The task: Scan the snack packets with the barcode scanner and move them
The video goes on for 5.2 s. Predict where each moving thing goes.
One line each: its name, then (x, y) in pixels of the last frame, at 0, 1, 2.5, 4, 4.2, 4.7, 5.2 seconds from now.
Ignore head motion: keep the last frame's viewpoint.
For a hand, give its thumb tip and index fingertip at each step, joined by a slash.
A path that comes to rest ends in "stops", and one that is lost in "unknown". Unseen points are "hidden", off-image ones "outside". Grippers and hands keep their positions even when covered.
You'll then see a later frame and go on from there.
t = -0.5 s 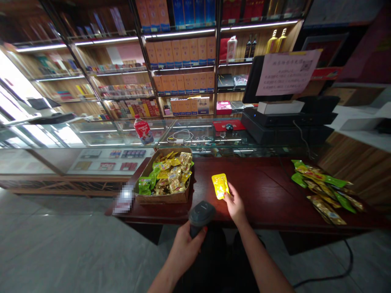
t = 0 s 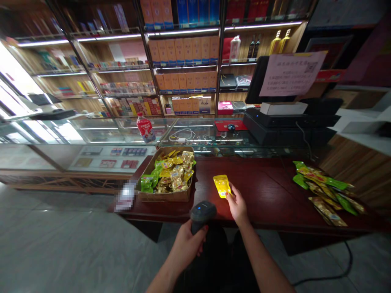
handheld barcode scanner: (202, 215) (207, 206) (208, 205) (208, 205) (210, 204) (200, 208) (191, 212)
yellow snack packet: (222, 186) (226, 184) (230, 184) (227, 185) (227, 186) (226, 185) (185, 158)
left hand: (209, 226)/(204, 230) (215, 215)/(210, 223) (217, 212)/(212, 219) (213, 217)/(209, 220) (214, 215)/(210, 219) (206, 218)/(202, 221) (200, 220)/(194, 229)
right hand: (227, 193)/(228, 184) (228, 192)/(229, 184) (225, 194)/(223, 188) (223, 196)/(219, 188) (222, 196)/(219, 188) (222, 192)/(231, 178) (187, 161)/(189, 152)

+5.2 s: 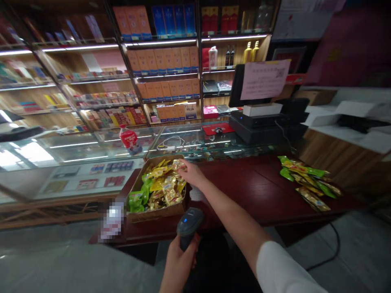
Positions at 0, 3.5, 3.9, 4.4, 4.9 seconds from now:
handheld barcode scanner: (189, 225) hidden (207, 217) (188, 231) (186, 230)
green snack packet: (286, 173) (286, 173) (286, 173) (240, 176) (217, 188)
pile of snack packets: (307, 181) (265, 179) (269, 179) stops
right hand: (180, 171)/(181, 161) (261, 166)/(257, 164) (229, 220)/(222, 210) (235, 183)/(239, 177) (215, 191)/(221, 180)

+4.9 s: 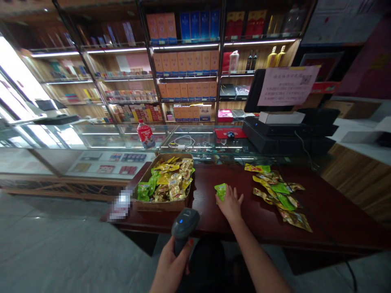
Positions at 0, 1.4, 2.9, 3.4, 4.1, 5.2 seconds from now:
handheld barcode scanner: (185, 226) (198, 215) (195, 223) (195, 224) (203, 219) (190, 226)
green snack packet: (221, 191) (218, 196) (176, 163) stops
gold foil snack packet: (261, 194) (261, 194) (255, 194) (222, 199) (227, 202) hidden
left hand: (194, 239)/(188, 246) (207, 226)/(201, 237) (204, 235)/(200, 242) (205, 238)/(200, 242) (210, 231)/(205, 238) (196, 240)/(194, 241)
right hand: (219, 194)/(226, 184) (216, 199)/(219, 190) (255, 201)/(256, 194) (223, 202)/(234, 194) (225, 210)/(232, 192) (216, 175)/(221, 167)

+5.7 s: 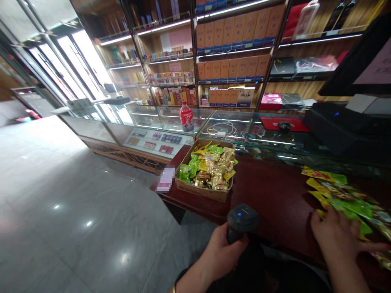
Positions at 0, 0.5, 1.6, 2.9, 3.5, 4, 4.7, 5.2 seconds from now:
handheld barcode scanner: (241, 221) (244, 222) (248, 226) (240, 215) (250, 223) (248, 215) (253, 211) (246, 213)
yellow snack packet: (319, 198) (302, 193) (290, 203) (269, 193) (274, 191) (272, 191) (269, 189) (267, 189)
left hand: (248, 239)/(244, 238) (249, 243)/(246, 241) (254, 248)/(250, 245) (250, 232)/(244, 231) (259, 240)/(252, 242) (258, 229)/(251, 231) (262, 226)/(254, 228) (256, 228)/(249, 231)

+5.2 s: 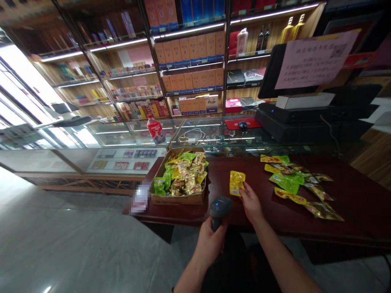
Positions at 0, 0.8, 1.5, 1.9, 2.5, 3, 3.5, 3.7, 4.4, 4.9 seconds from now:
handheld barcode scanner: (219, 210) (217, 216) (221, 217) (221, 216) (217, 218) (223, 220) (210, 224) (209, 224) (221, 221) (223, 211)
yellow snack packet: (236, 183) (179, 156) (179, 156) (179, 156) (179, 156) (179, 156) (179, 156) hidden hidden hidden
yellow snack packet: (290, 196) (290, 196) (241, 200) (239, 197) (244, 197) (245, 195) (202, 165) (191, 157) hidden hidden
green snack packet: (284, 182) (284, 182) (284, 182) (284, 182) (284, 182) (284, 182) (284, 182) (284, 182) (242, 193) (245, 196)
left hand: (228, 221)/(224, 226) (227, 225)/(221, 233) (232, 230)/(226, 236) (231, 228)/(225, 236) (223, 232)/(220, 236) (229, 236)/(226, 236) (219, 238)/(215, 242) (218, 237)/(214, 242) (230, 235)/(224, 239) (233, 224)/(227, 232)
right hand: (240, 188)/(241, 181) (266, 184)/(271, 176) (239, 203)/(246, 187) (249, 205)/(237, 191) (243, 201)/(243, 189) (245, 201)/(248, 187) unknown

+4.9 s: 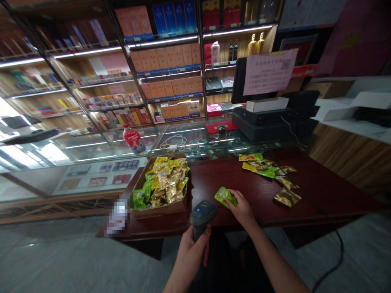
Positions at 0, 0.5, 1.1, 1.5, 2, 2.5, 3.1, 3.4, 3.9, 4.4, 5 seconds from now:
handheld barcode scanner: (202, 216) (202, 215) (193, 236) (197, 229) (201, 226) (204, 226) (205, 229) (207, 233) (205, 233) (189, 238) (178, 240)
green snack packet: (225, 197) (225, 198) (167, 184) (156, 202) stops
yellow snack packet: (250, 167) (250, 167) (250, 167) (250, 167) (231, 180) (219, 196) (224, 198) (223, 198) (224, 197) (208, 195) (140, 202)
left hand: (211, 227)/(208, 237) (213, 225)/(210, 235) (203, 247)/(202, 252) (205, 241)/(204, 249) (209, 237)/(209, 243) (214, 240)/(212, 241) (217, 245)/(213, 248) (219, 248)/(213, 255) (218, 247)/(213, 253) (200, 253)/(199, 257) (186, 251)/(188, 257)
right hand: (227, 198)/(226, 191) (227, 199)/(226, 192) (172, 188)/(166, 177) (199, 171)/(197, 165) (225, 189)/(230, 181) (221, 196)/(231, 189) (223, 200)/(224, 192) (223, 200)/(223, 194) (224, 199)/(224, 193) (210, 194)/(211, 187) (195, 180)/(194, 174)

